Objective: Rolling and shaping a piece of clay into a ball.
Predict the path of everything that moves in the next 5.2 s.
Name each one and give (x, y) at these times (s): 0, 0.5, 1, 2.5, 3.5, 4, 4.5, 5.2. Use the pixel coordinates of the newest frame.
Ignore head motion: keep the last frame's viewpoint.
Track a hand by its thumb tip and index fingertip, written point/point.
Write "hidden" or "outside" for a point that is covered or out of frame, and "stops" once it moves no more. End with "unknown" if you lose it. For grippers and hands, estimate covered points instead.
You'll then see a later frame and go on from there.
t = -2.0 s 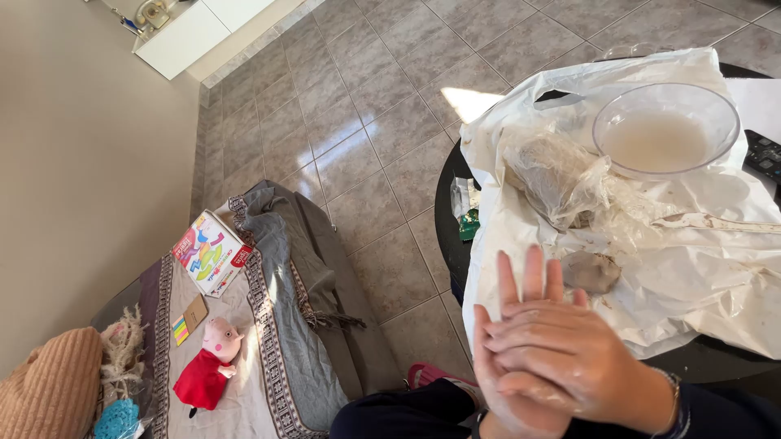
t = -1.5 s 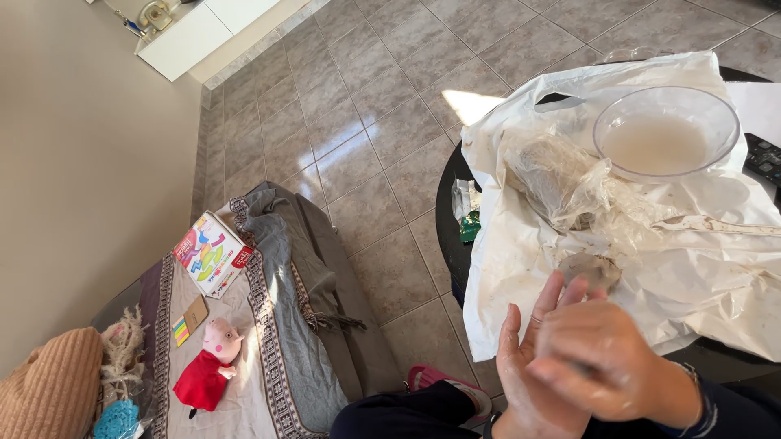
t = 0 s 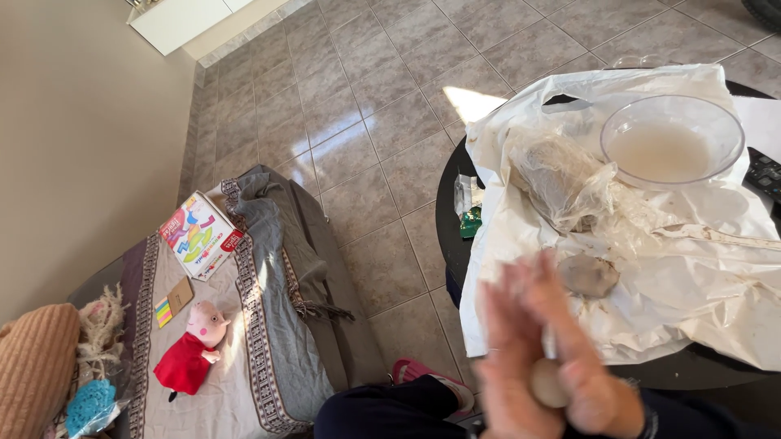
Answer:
smooth clay ball: (549, 383) (577, 374) (515, 380) (552, 396) (570, 295) (575, 269) (689, 279) (730, 273)
left hand: (485, 337)/(512, 275) (556, 407)/(557, 331) (424, 386)/(449, 312) (644, 365)/(626, 295) unknown
right hand: (569, 369)/(531, 287) (556, 413)/(510, 302) (554, 400)/(530, 321) (541, 399)/(579, 323) (687, 248)/(640, 208) (654, 258)/(597, 238) (703, 309)/(676, 249) (709, 272)/(688, 246)

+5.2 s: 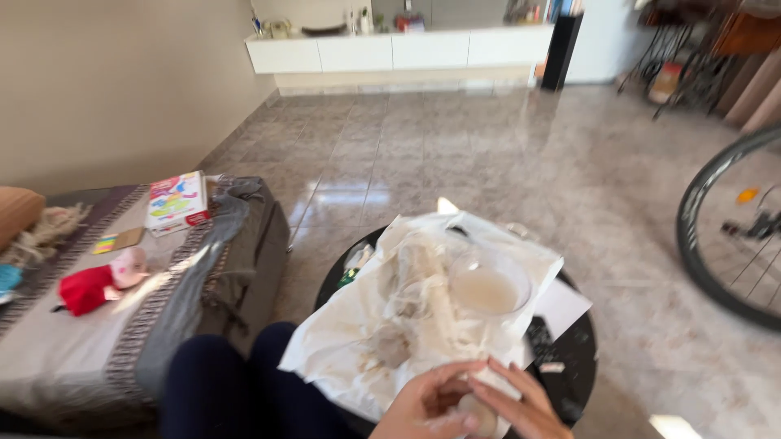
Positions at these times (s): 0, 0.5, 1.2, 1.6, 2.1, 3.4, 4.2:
smooth clay ball: (478, 417) (490, 421) outside (531, 421) (552, 417) outside outside
left hand: (468, 420)/(477, 367) (486, 437)/(493, 390) outside/(556, 420) (513, 422)/(533, 390) (527, 430)/(542, 390) outside/(546, 430) outside
right hand: (486, 422)/(477, 388) outside/(496, 392) (579, 429)/(556, 420) outside/(535, 403) outside/(560, 366) outside/(543, 390) (532, 412)/(490, 376)

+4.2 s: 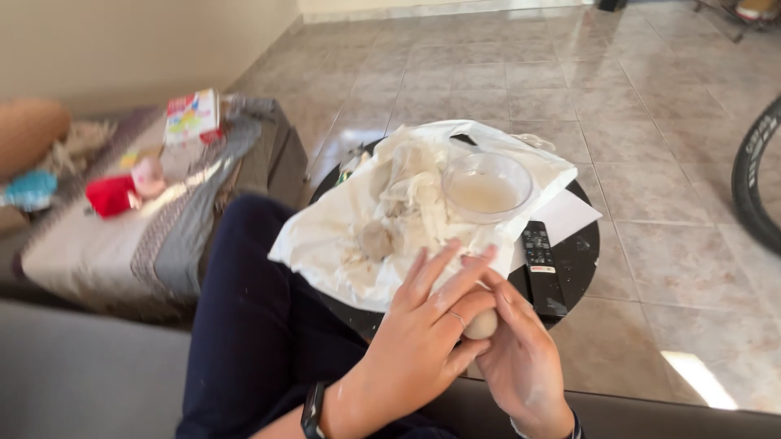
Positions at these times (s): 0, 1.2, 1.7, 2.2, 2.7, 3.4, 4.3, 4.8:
smooth clay ball: (481, 323) hidden (483, 302) (540, 312) hidden hidden (487, 320) (463, 302)
left hand: (480, 350)/(496, 303) (492, 353)/(523, 306) (483, 335)/(485, 275) (481, 391)/(493, 356) (508, 376)/(509, 344) (515, 370)/(510, 286) (503, 353)/(501, 278) (478, 330)/(477, 279)
right hand: (508, 291)/(474, 262) (545, 271)/(498, 232) (522, 267)/(470, 250) (547, 257)/(547, 300) (534, 299)/(464, 251) (484, 345)/(464, 275) (586, 278)/(496, 249) (537, 281)/(494, 246)

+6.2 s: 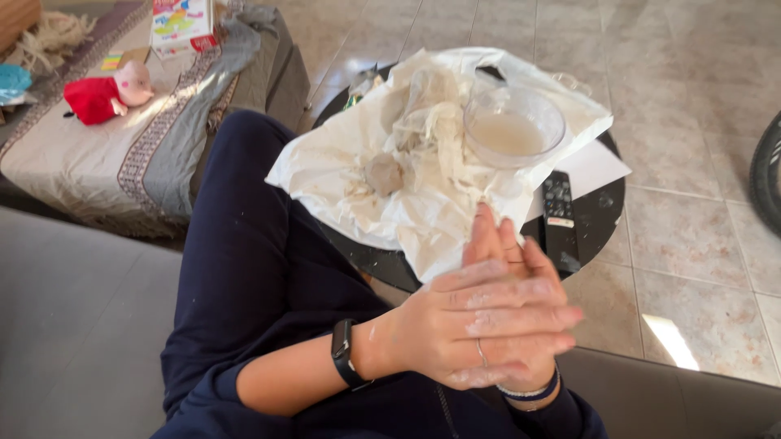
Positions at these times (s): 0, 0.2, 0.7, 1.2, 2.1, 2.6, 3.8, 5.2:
smooth clay ball: hidden (542, 288) (512, 273) (484, 242) (491, 239) (496, 244) (480, 255) (462, 213)
left hand: (525, 369)/(553, 326) (511, 318)/(537, 286) (513, 311)/(538, 247) (484, 272)/(487, 221) (493, 273)/(487, 213) (492, 271)/(495, 212) (495, 270)/(502, 230) (382, 185)/(369, 137)
right hand: (550, 247)/(517, 221) (571, 239)/(556, 239) (560, 233)/(520, 202) (541, 226)/(483, 198) (529, 229)/(488, 201) (531, 236)/(503, 209) (514, 246)/(474, 209) (454, 226)/(462, 199)

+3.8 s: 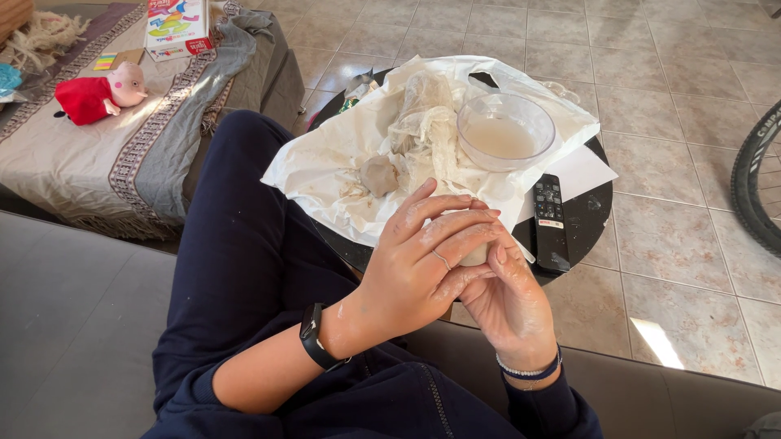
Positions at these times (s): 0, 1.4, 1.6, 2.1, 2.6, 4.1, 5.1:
smooth clay ball: (473, 254) (455, 212) (441, 217) (433, 222) stops
rough clay lump: (378, 176) (378, 176) (378, 176) (355, 176) (342, 169) (461, 268) (487, 275)
left hand: (488, 269)/(494, 229) (376, 184)/(362, 136) (372, 196)/(360, 142) (369, 200)/(368, 145) (352, 179)/(354, 154) (451, 258)/(463, 235) (453, 276)/(466, 258)
right hand: (506, 245)/(468, 208) (448, 225)/(455, 198) (438, 230)/(437, 203) (435, 233)/(429, 213) (461, 225)/(449, 209) (476, 255)/(486, 248) (503, 283)/(512, 266)

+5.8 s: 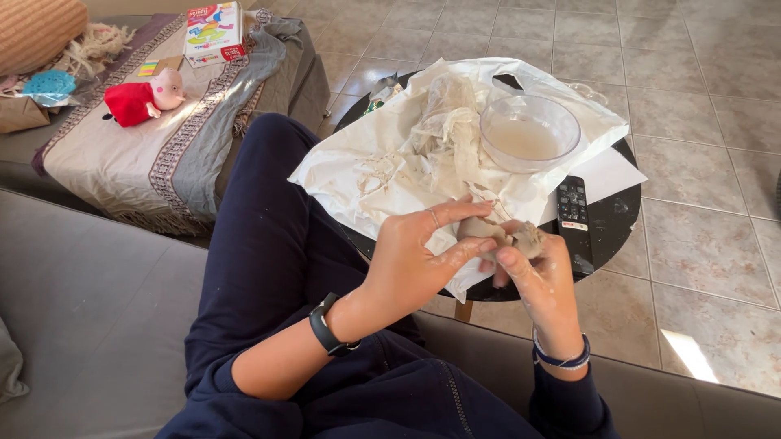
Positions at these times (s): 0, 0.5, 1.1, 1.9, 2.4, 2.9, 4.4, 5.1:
rough clay lump: (503, 237) (505, 241) (506, 242) (514, 239) (517, 237) (523, 236) (589, 216) (602, 196)
left hand: (485, 243)/(487, 204) (482, 239)/(493, 217) (474, 222)/(488, 207) (469, 214)/(487, 199) (465, 210)/(486, 199) (463, 208)/(487, 197) (399, 198)/(387, 172) (391, 159)/(381, 149)
right hand: (502, 252)/(489, 239) (492, 246)/(481, 259) (498, 242)/(483, 253) (521, 239)/(503, 233) (527, 235)/(508, 231) (535, 235)/(508, 221) (679, 232)/(566, 223) (681, 197)/(580, 166)

